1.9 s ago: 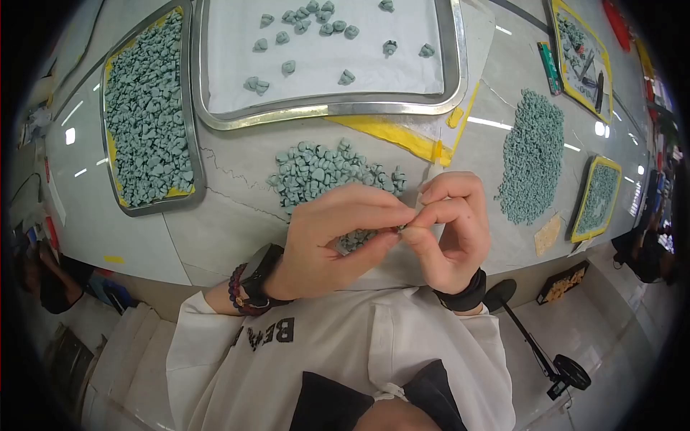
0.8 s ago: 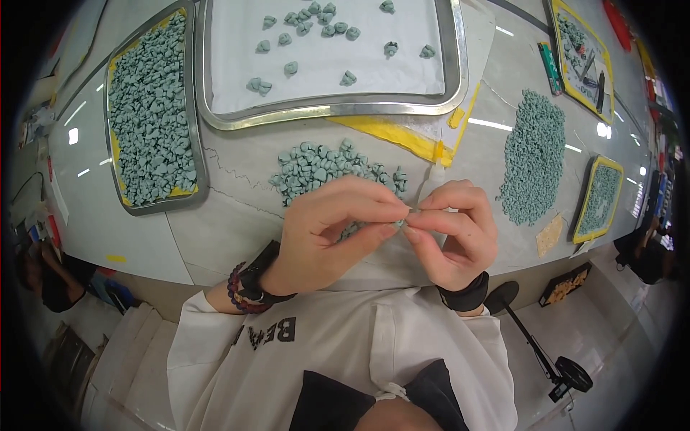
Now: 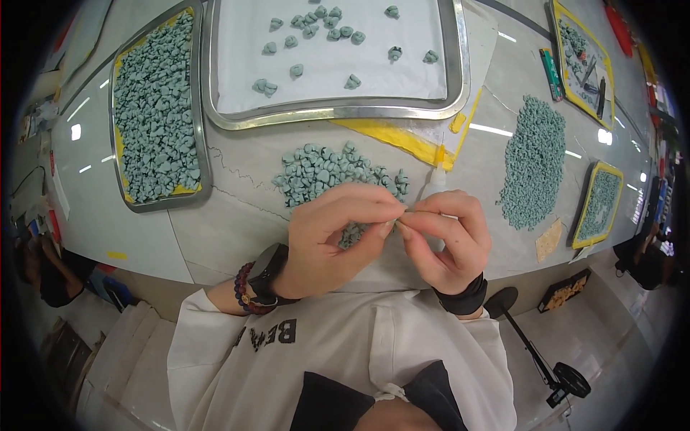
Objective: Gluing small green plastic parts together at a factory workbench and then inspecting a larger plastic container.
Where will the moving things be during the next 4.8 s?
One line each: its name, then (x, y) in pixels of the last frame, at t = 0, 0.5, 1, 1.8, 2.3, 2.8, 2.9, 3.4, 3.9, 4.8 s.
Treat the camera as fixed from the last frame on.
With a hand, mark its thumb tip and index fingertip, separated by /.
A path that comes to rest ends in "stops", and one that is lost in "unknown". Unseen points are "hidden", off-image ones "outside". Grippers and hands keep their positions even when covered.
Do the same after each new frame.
white glue bottle with yellow nozzle: (434, 187) (434, 187) (434, 187) (458, 289) (449, 287) (448, 282) (449, 282) (450, 284) (451, 237) (430, 221)
small green plastic part: (395, 220) (342, 153) (285, 88) stops
small green plastic part: hidden hidden hidden (369, 199) (377, 212) (380, 214) (380, 214) (380, 215) (370, 217) (380, 227)
left hand: (376, 225)/(393, 209) (354, 200)/(373, 183) (340, 164)/(356, 151) (360, 215)/(370, 193) (364, 220)/(382, 189) (369, 228)/(382, 199) (370, 228)/(383, 198) (369, 228)/(380, 200) (359, 226)/(370, 202) (367, 236)/(379, 214)
right hand: (407, 227)/(406, 216) (416, 227)/(420, 214) (410, 234)/(424, 187) (462, 349)/(436, 240) (446, 342)/(412, 243) (438, 321)/(406, 240) (438, 321)/(406, 240) (446, 310)/(409, 243) (429, 221)/(443, 195) (502, 207)/(508, 204)

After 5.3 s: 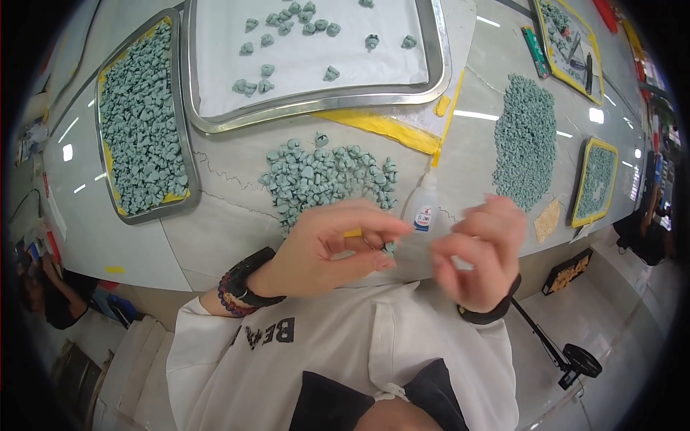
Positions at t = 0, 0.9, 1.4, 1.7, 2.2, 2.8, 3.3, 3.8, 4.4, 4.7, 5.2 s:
white glue bottle with yellow nozzle: (423, 205) (423, 205) (423, 205) (423, 205) (423, 205) (423, 205) (423, 205) (423, 205) (423, 205) (423, 205) (447, 242)
small green plastic part: (389, 248) (383, 225) (375, 221) (373, 220) (373, 213) (374, 210) (373, 211) (382, 207) (358, 134) (345, 97) (324, 42)
left hand: (378, 259)/(403, 225) (371, 243)/(385, 209) (364, 231)/(372, 209) (359, 230)/(370, 207) (356, 222)/(374, 199) (356, 217)/(372, 195) (357, 218)/(369, 200) (356, 214)/(382, 188) (282, 99)/(296, 76) (318, 161)/(334, 143) (310, 155)/(326, 132)
right hand: (436, 245)/(441, 242) (390, 226)/(399, 218) (387, 222)/(397, 216) (387, 230)/(393, 218) (383, 227)/(387, 211) (391, 223)/(393, 210) (386, 228)/(389, 214) (396, 225)/(402, 204) (417, 217)/(425, 196) (424, 233)/(444, 184) (402, 237)/(435, 215)

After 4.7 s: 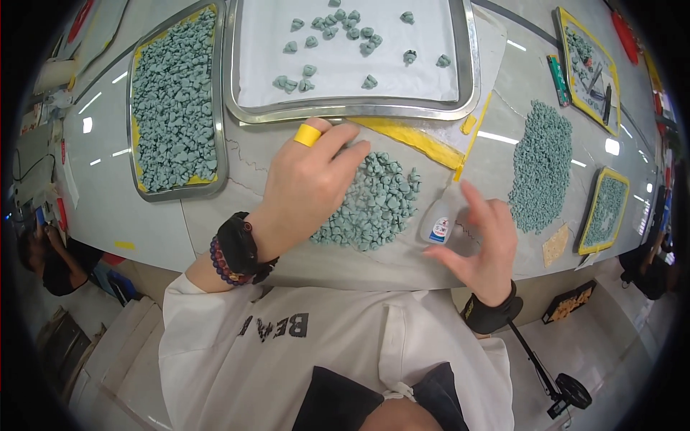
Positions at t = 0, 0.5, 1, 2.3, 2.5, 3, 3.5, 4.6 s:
white glue bottle with yellow nozzle: (440, 219) (459, 249) (491, 292) (462, 281) (462, 274) (462, 270) (463, 270) (439, 201)
small green plastic part: (379, 107) (364, 54) stops
left hand: (346, 164)/(363, 149) (339, 158)/(357, 138) (356, 198)/(383, 185) (379, 202)/(402, 193) (381, 206)/(402, 191) (385, 217)/(406, 191) (383, 217)/(404, 194) (372, 218)/(391, 193)
right hand: (437, 242)/(460, 197) (416, 244)/(450, 225) (446, 329)/(486, 259) (450, 341)/(428, 244) (458, 328)/(426, 236) (456, 294)/(422, 233) (450, 283)/(420, 233) (516, 212)/(522, 205)

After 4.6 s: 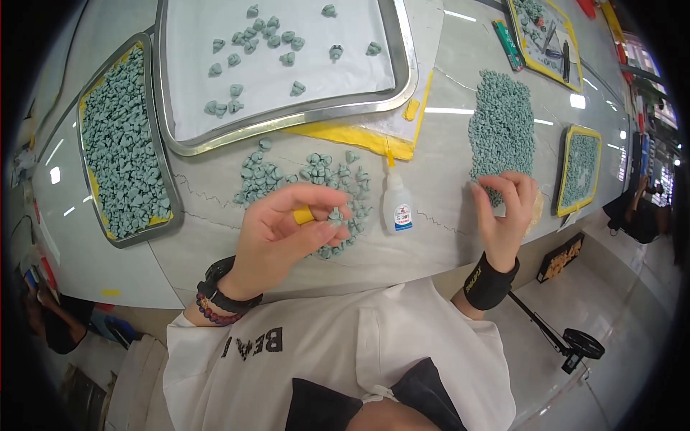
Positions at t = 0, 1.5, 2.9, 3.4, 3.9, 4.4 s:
white glue bottle with yellow nozzle: (397, 204) (397, 204) (397, 204) (397, 204) (397, 204) (405, 234)
small green plastic part: (335, 217) (355, 235) (347, 221) hidden hidden hidden
left hand: (324, 229)/(339, 199) (342, 244)/(358, 226) (331, 224)/(347, 207) (310, 207)/(328, 183) (271, 178)/(274, 152) (284, 188)/(292, 168)
right hand: (482, 190)/(487, 181) (359, 239)/(368, 229) (361, 227)/(359, 216) (380, 232)/(384, 217) (388, 241)/(387, 186) (376, 250)/(401, 207)

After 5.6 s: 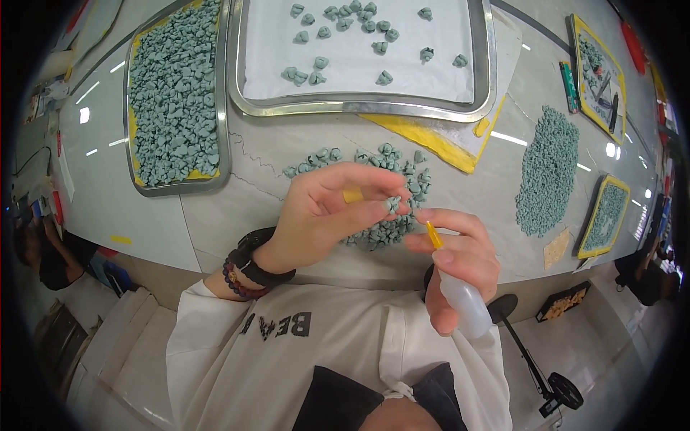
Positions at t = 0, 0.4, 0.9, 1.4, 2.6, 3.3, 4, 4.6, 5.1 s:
white glue bottle with yellow nozzle: (463, 296) (464, 295) (462, 286) hidden (462, 284) (471, 215) (463, 200) stops
small green plastic part: (392, 204) (388, 199) (392, 204) (392, 206) (392, 207) (379, 206) (394, 224) (407, 235) (408, 235)
left hand: (375, 208)/(396, 183) (376, 204)/(396, 184) (380, 212)/(397, 186) (379, 217)/(399, 189) (380, 217)/(397, 193) (361, 215)/(383, 194) (379, 233)/(397, 214) (387, 241)/(411, 219) unknown
right hand: (438, 346)/(437, 251) (436, 346)/(427, 250) (444, 337)/(420, 239) unknown

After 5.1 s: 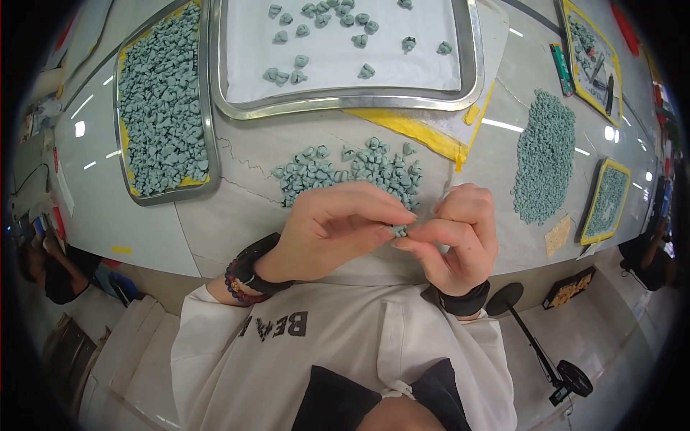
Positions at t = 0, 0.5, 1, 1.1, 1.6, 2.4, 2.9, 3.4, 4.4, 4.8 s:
white glue bottle with yellow nozzle: (451, 190) (451, 190) (451, 190) (451, 190) (451, 190) (451, 190) (451, 190) (451, 190) (466, 260) (470, 297)
small green plastic part: (399, 231) (398, 231) (395, 227) (394, 224) (394, 223) (389, 216) (392, 214) hidden hidden hidden
right hand: (392, 246)/(415, 230) (389, 245)/(412, 228) (389, 243)/(410, 226) (396, 238)/(412, 227) (405, 236)/(409, 222) (394, 227)/(402, 215) (397, 225)/(408, 212) (407, 223)/(411, 212) (404, 270)/(462, 238) (456, 350)/(442, 244)

